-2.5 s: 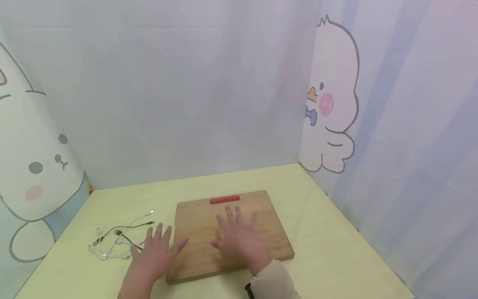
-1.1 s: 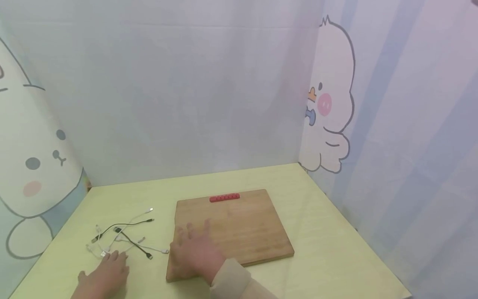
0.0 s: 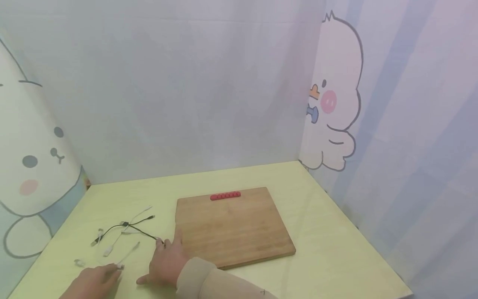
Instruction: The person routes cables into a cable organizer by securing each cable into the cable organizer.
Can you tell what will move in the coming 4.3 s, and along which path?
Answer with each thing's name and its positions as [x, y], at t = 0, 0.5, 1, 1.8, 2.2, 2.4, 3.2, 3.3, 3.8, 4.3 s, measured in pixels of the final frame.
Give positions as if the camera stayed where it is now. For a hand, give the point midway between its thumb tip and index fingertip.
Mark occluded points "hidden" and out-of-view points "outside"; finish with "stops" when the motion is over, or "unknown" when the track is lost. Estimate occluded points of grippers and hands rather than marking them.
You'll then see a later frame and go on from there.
white USB cable: [116, 264] [115, 267] [113, 267] [108, 257] [123, 250] [135, 242] [174, 229] [180, 228] [203, 218] [218, 210]
left hand: [117, 281] [91, 273] [87, 282] [81, 270] [103, 246] [114, 236] [155, 213] [161, 210] [190, 201] [208, 191]
right hand: [141, 277] [133, 271] [135, 273] [142, 278] [150, 272] [154, 274] [178, 265] [182, 264] [201, 255] [216, 248]

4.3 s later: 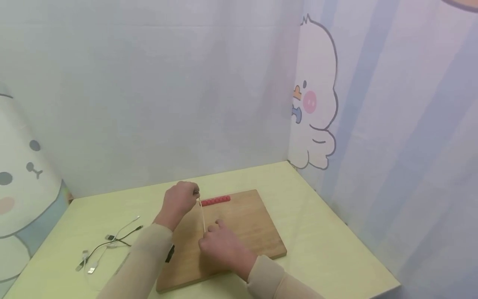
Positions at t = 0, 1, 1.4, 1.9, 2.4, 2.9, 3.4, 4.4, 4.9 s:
white USB cable: [202, 217] [212, 210] [213, 210] [213, 209] [214, 208] [212, 209] [212, 209] [206, 209] [200, 213]
left hand: [196, 197] [203, 197] [203, 198] [202, 198] [201, 198] [201, 199] [204, 199] [186, 203] [155, 206]
right hand: [206, 254] [211, 246] [212, 245] [212, 243] [211, 242] [210, 243] [210, 244] [207, 245] [190, 245]

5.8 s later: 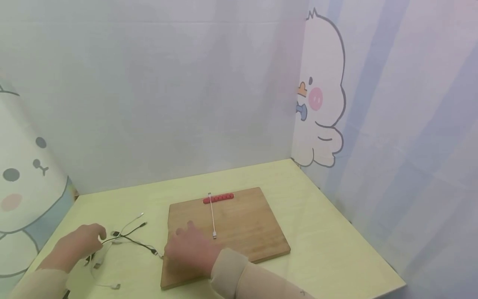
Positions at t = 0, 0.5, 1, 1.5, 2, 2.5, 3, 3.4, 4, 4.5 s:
white USB cable: [93, 277] [93, 277] [92, 280] [100, 280] [107, 277] [109, 275] [110, 272] [115, 271] [141, 245] [182, 209]
left hand: [97, 247] [88, 252] [88, 257] [90, 258] [81, 263] [83, 265] [87, 256] [93, 253] [121, 231] [165, 199]
right hand: [172, 260] [148, 286] outside outside outside outside unknown

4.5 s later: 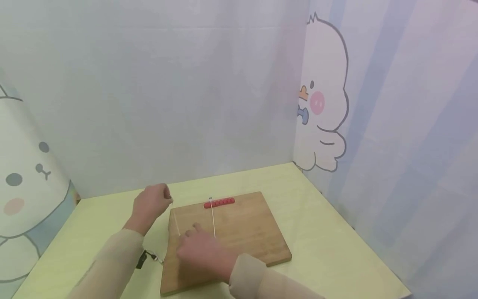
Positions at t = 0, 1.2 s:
white USB cable: [176, 222] [215, 210]
left hand: [165, 204] [214, 193]
right hand: [184, 262] [216, 243]

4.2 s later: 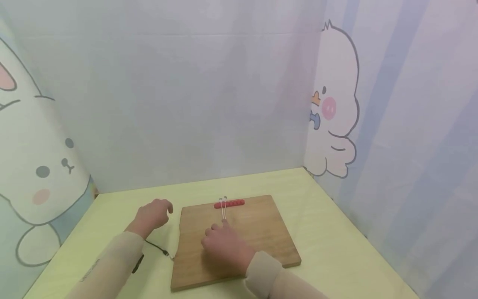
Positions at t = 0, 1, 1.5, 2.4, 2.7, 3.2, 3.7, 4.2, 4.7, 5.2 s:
black USB cable: [134, 237] [134, 237] [132, 237] [148, 247] [146, 253] [142, 253] [140, 249] [138, 246] [143, 246] [151, 241]
left hand: [163, 218] [120, 244] [112, 253] [126, 254] [125, 262] [116, 273] [114, 273] [109, 263] [115, 249] [131, 235]
right hand: [209, 255] [180, 272] [181, 270] [181, 272] [171, 265] [170, 258] [166, 251] [165, 257] [164, 262] [170, 270]

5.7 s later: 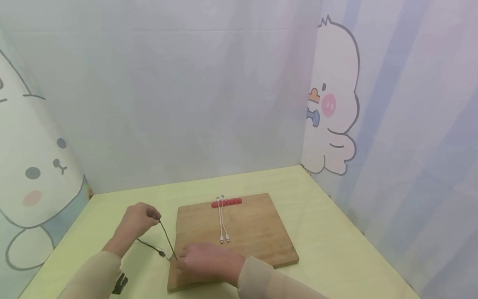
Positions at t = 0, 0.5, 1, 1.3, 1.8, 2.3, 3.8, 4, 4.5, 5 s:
black USB cable: [167, 237] [188, 226] [210, 219] [222, 215] [229, 214] [228, 214] [224, 211] [224, 213] [223, 215] [222, 205]
left hand: [154, 223] [178, 210] [201, 199] [214, 195] [224, 196] [223, 197] [206, 198] [198, 200] [163, 213] [143, 222]
right hand: [180, 279] [198, 269] [215, 254] [227, 249] [233, 242] [234, 239] [226, 241] [226, 240] [228, 238] [220, 235]

